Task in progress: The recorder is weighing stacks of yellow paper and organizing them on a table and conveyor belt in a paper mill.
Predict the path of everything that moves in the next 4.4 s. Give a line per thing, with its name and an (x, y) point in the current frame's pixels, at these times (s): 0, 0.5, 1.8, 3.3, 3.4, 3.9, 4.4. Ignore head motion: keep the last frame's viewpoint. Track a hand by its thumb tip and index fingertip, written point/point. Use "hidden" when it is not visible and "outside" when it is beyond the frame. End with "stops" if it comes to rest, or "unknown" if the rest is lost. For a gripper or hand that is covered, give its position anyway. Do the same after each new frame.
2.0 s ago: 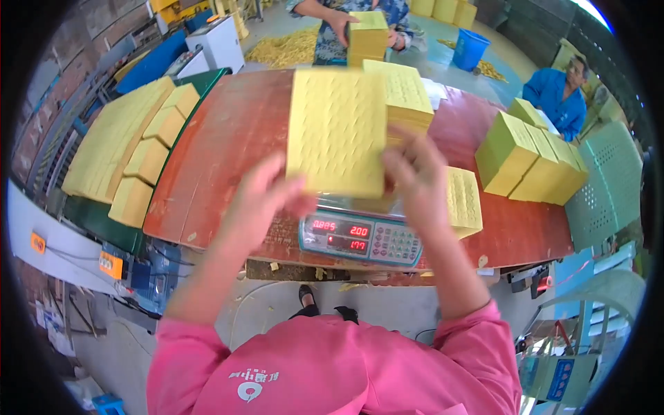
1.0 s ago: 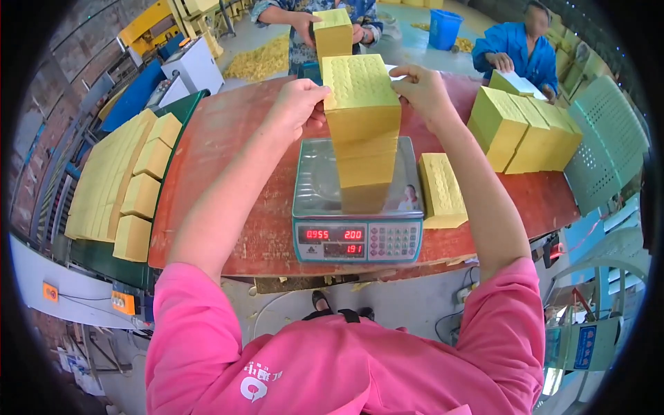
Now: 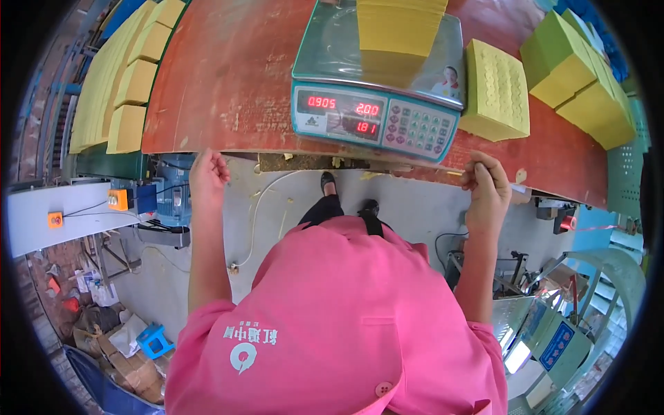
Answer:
tall stack of yellow paper: (399, 25) (399, 25) (350, 31) (497, 34) (492, 28) (463, 30) (463, 9)
row of tall yellow paper stacks: (581, 81) (581, 81) (581, 81) (581, 81) (581, 81) (575, 88) (574, 69)
left hand: (208, 147)/(216, 154) (217, 42)/(239, 48) outside (523, 14)/(509, 23) (520, 21)/(503, 23) (496, 81)/(484, 66) (496, 61)/(486, 51)
right hand: (479, 165)/(474, 153) (481, 64)/(470, 51) (453, 106)/(430, 90) (603, 153)/(604, 149) (615, 158)/(613, 155) (610, 142)/(603, 136) (609, 122)/(602, 115)

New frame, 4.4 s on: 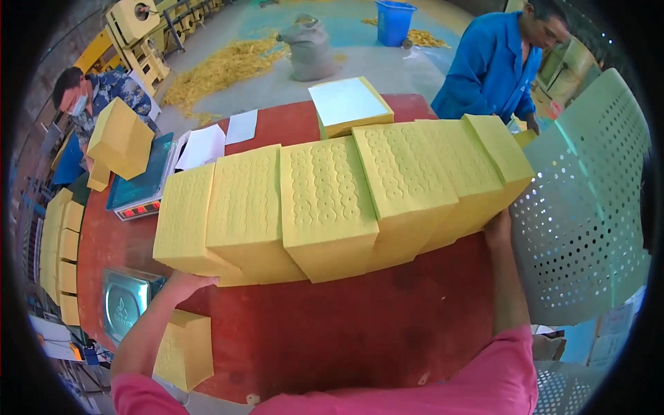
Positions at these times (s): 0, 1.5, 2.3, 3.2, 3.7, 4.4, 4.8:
tall stack of yellow paper: (189, 226) (222, 181) stops
row of tall yellow paper stacks: (373, 197) (351, 173) stops
left hand: (217, 283)/(214, 269) (154, 382)/(144, 368) (119, 411)/(118, 407) (85, 358)/(77, 350) (83, 357)/(77, 350) stops
right hand: (505, 199)/(494, 192) (363, 227)/(349, 220) (134, 393)/(134, 396) (99, 353)/(100, 356) (85, 365)/(81, 359) (115, 388)/(114, 385) (135, 409)/(135, 406)

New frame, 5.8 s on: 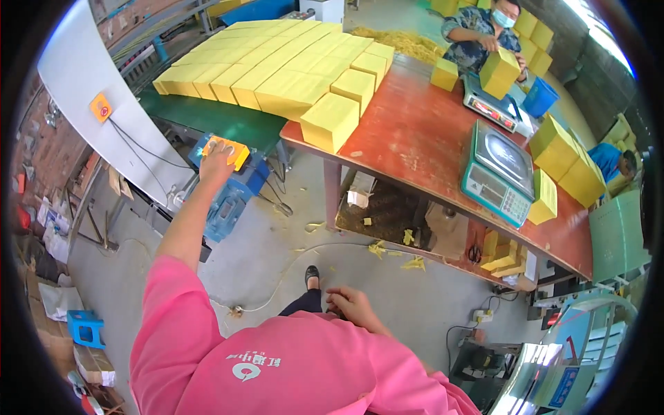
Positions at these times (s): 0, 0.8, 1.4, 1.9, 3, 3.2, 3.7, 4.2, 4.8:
block of yellow paper: (330, 122) (330, 122) (378, 136) (425, 145) (511, 151) stops
block of yellow paper: (353, 89) (353, 89) (353, 89) (353, 89) (403, 116) (431, 148) (413, 166) (446, 172) (532, 121)
left hand: (231, 168)/(230, 149) (227, 170)/(225, 151) (373, 145)/(378, 124) (395, 136)/(398, 132) (400, 130)/(400, 106) (408, 167)/(428, 145) (379, 170)/(377, 171) (415, 170)/(415, 164) (526, 99)/(518, 106)
right hand: (333, 297)/(327, 293) (347, 255)/(341, 254) (374, 181)/(364, 177) (437, 176)/(434, 160) (497, 152)/(499, 130) (450, 142)/(453, 121) (420, 170)/(428, 165) (469, 188)/(460, 188) (541, 135)/(532, 134)

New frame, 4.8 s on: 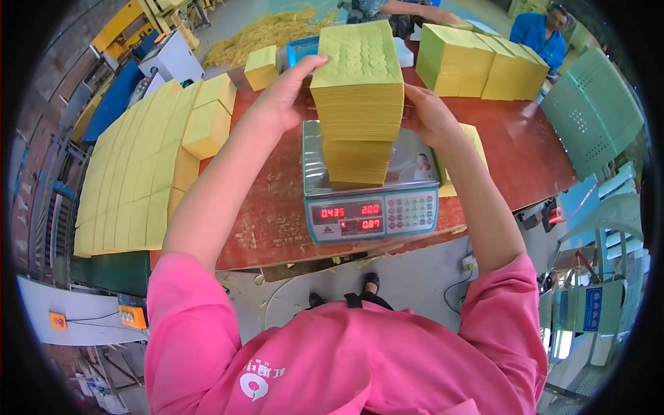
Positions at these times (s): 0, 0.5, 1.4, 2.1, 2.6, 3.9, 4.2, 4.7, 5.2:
block of yellow paper: (357, 162) (357, 162) (374, 130) stops
block of yellow paper: (358, 81) (361, 90) (371, 92) (366, 74) stops
thin bundle of yellow paper: hidden hidden hidden hidden hidden (464, 142) (471, 145) (450, 76) (365, 40)
left hand: (323, 57)/(332, 67) (332, 65)/(338, 76) (315, 91)/(321, 94) (249, 227)/(267, 217) (289, 213)/(303, 207) (442, 171)/(443, 165) (433, 156)/(419, 146) (418, 94)/(416, 105) (335, 43)/(330, 55)
right hand: (399, 83)/(383, 89) (400, 95)/(387, 102) (410, 84)/(393, 84) (465, 207)/(451, 189) (446, 246)/(433, 235) (490, 164)/(476, 168) (488, 163)/(481, 159) (490, 101)/(477, 91) (395, 41)/(393, 46)

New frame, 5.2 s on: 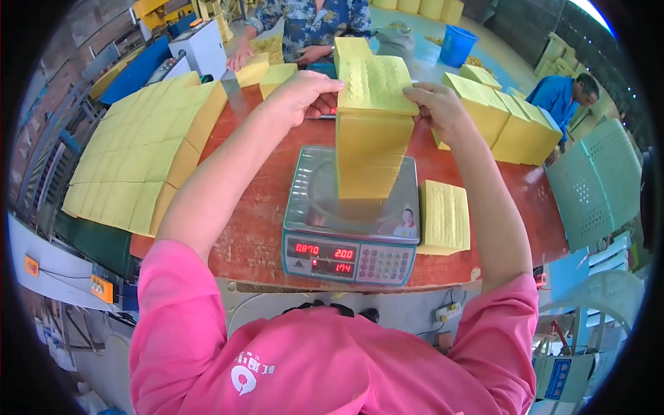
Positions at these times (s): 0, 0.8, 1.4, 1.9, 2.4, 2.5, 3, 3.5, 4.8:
short stack of yellow paper: (444, 217) (444, 217) (444, 217) (435, 217) (485, 215) (476, 215) stops
thin bundle of yellow paper: (376, 85) (409, 87) (441, 204) (426, 200) hidden hidden hidden hidden hidden
left hand: (344, 82)/(337, 94) (372, 73)/(361, 89) (422, 214)/(414, 202) (415, 214)/(405, 188) (477, 240)/(472, 214) (469, 267)/(467, 243) (313, 279)/(316, 283) (193, 270)/(195, 270) (146, 234)/(148, 218)
right hand: (406, 92)/(403, 95) (453, 87)/(446, 78) (459, 210)/(454, 205) (460, 244)/(454, 235) (492, 250)/(488, 242) (498, 260)/(494, 253) (449, 283)/(444, 281) (281, 306)/(271, 302) (255, 267)/(246, 259)

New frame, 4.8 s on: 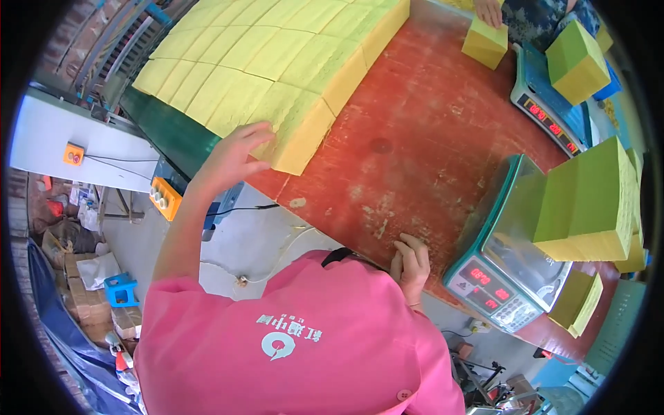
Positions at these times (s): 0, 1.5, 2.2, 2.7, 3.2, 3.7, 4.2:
thin bundle of yellow paper: (245, 104) (237, 107) (334, 203) (430, 288) (610, 252) (634, 163) hidden
torn yellow paper scrap: hidden hidden hidden hidden (566, 327) (616, 219) (631, 217)
left hand: (261, 160)/(270, 137) (214, 130)/(219, 124) (263, 225)/(275, 211) (367, 262)/(380, 253) (616, 240)/(608, 224) (638, 137)/(629, 137) unknown
right hand: (402, 253)/(399, 243) (403, 250)/(399, 243) (366, 223)/(333, 210) (422, 299)/(418, 269) (622, 272)/(630, 239) unknown

